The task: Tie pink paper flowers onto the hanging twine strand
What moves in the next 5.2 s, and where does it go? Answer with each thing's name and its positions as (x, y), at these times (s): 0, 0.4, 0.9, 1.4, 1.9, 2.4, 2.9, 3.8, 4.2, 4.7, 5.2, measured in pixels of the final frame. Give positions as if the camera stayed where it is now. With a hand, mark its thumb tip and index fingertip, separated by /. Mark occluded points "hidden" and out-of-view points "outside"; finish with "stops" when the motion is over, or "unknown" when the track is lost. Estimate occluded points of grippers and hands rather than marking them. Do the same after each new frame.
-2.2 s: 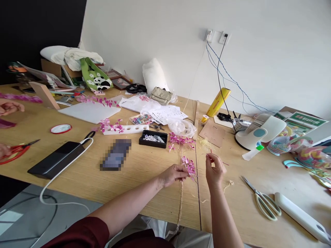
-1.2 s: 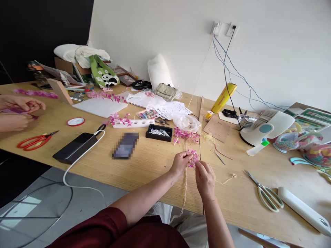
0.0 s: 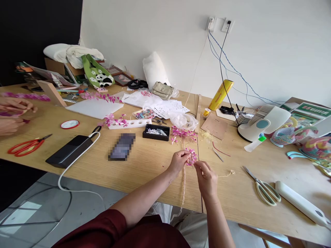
braided twine strand with pink flowers: (187, 164) (186, 166) (186, 166) (186, 166) (186, 166) (188, 163) (189, 164) (189, 163) (188, 172) (191, 164) (192, 165)
single pink paper flower: (193, 159) (195, 159) (194, 158) (194, 156) (195, 156) (194, 157) (194, 157) (193, 152) (204, 170) (195, 156) (198, 157)
left hand: (193, 154)/(192, 156) (195, 156)/(195, 159) (196, 156)/(195, 159) (195, 157)/(196, 160) (196, 158)/(196, 161) (192, 157)/(193, 161) (192, 157)/(193, 159) (192, 153)/(191, 155) (201, 170)/(203, 172) (192, 158)/(192, 159) (196, 159)/(198, 161)
right hand: (196, 165)/(194, 165) (199, 160)/(197, 162) (198, 157)/(196, 158) (199, 157)/(197, 158) (198, 158)/(197, 159) (201, 163)/(202, 160) (198, 166)/(197, 170) (196, 169)/(195, 174) (208, 157)/(209, 163) (196, 169)/(195, 175) (197, 173)/(196, 179)

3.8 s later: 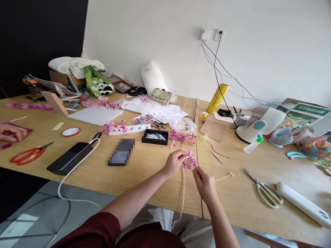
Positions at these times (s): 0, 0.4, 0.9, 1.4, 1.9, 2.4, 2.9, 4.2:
braided twine strand with pink flowers: (187, 166) (185, 175) (188, 167) (189, 168) (187, 170) (187, 177) (185, 176) (185, 172)
single pink paper flower: (190, 154) (201, 172) (192, 158) (195, 160) (198, 159) (205, 177) (198, 171) (196, 160)
left hand: (189, 156)/(189, 158) (198, 172)/(200, 174) (189, 160)/(189, 162) (194, 162)/(195, 164) (197, 161)/(197, 164) (203, 178)/(203, 180) (198, 168)/(199, 172) (196, 161)/(196, 165)
right hand: (194, 171)/(193, 177) (204, 159)/(206, 165) (193, 172)/(193, 178) (194, 175)/(194, 182) (203, 169)/(203, 175) (205, 164)/(206, 169) (203, 168)/(203, 174) (198, 174)/(197, 179)

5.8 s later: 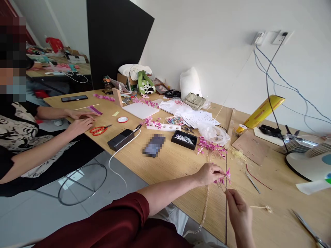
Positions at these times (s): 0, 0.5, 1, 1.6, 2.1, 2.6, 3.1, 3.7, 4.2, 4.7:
braided twine strand with pink flowers: (213, 183) (213, 191) (218, 183) (216, 191) (214, 191) (215, 184) (220, 184) stops
single pink paper flower: (228, 175) (232, 195) (225, 174) (238, 194) (231, 197) (228, 178) (227, 177) (230, 178) (230, 174) (233, 168)
thin cream thread with bundled end: (261, 207) (273, 211) (266, 211) (276, 213) (279, 216) (270, 210) (269, 211) (272, 210) stops
left hand: (226, 176)/(226, 178) (229, 194)/(231, 198) (224, 174)/(223, 176) (235, 194)/(235, 196) (230, 195)/(229, 197) (225, 177)/(226, 182) (229, 179)/(225, 181) (228, 179)/(224, 182) (226, 173)/(227, 175) (229, 168)/(232, 171)
right hand: (227, 192)/(225, 196) (237, 185)/(237, 191) (229, 187)/(226, 192) (240, 188)/(239, 195) (239, 188)/(237, 195) (226, 191)/(224, 196) (232, 189)/(231, 196) (236, 196)/(238, 187) (232, 177)/(231, 179) (233, 169)/(233, 173)

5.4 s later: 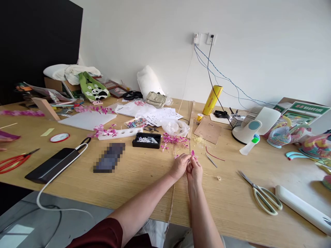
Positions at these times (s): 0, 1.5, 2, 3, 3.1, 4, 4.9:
single pink paper flower: (193, 154) (193, 156) (195, 155) (200, 152) (200, 151) (197, 153) (201, 152)
left hand: (190, 158)/(194, 158) (189, 158)/(192, 156) (190, 159)/(191, 162) (191, 149)/(192, 153) (193, 149)/(194, 154) (192, 157)/(191, 162) (181, 149)/(184, 152)
right hand: (192, 156)/(193, 160) (191, 156)/(191, 158) (193, 156)/(194, 157) (195, 152)/(199, 157) (195, 152)/(199, 157) (194, 155)/(197, 158) (197, 153)/(202, 159)

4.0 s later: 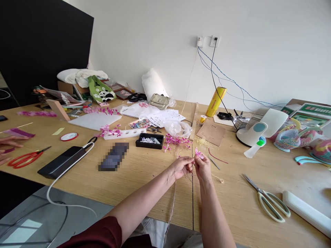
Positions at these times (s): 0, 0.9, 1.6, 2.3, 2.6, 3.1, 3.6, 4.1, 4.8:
left hand: (194, 158)/(193, 163) (183, 150)/(186, 152) (198, 159)/(195, 161) (195, 155)/(192, 156) (197, 156)/(192, 157) (196, 160)/(193, 160) (195, 157)/(191, 157) (197, 156)/(191, 158) (193, 160)/(191, 160)

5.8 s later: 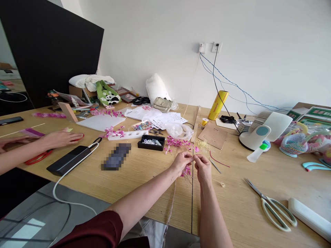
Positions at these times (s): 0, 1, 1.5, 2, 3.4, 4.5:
single pink paper flower: (196, 150) (203, 155) (203, 156) (197, 150) (198, 150) (200, 152)

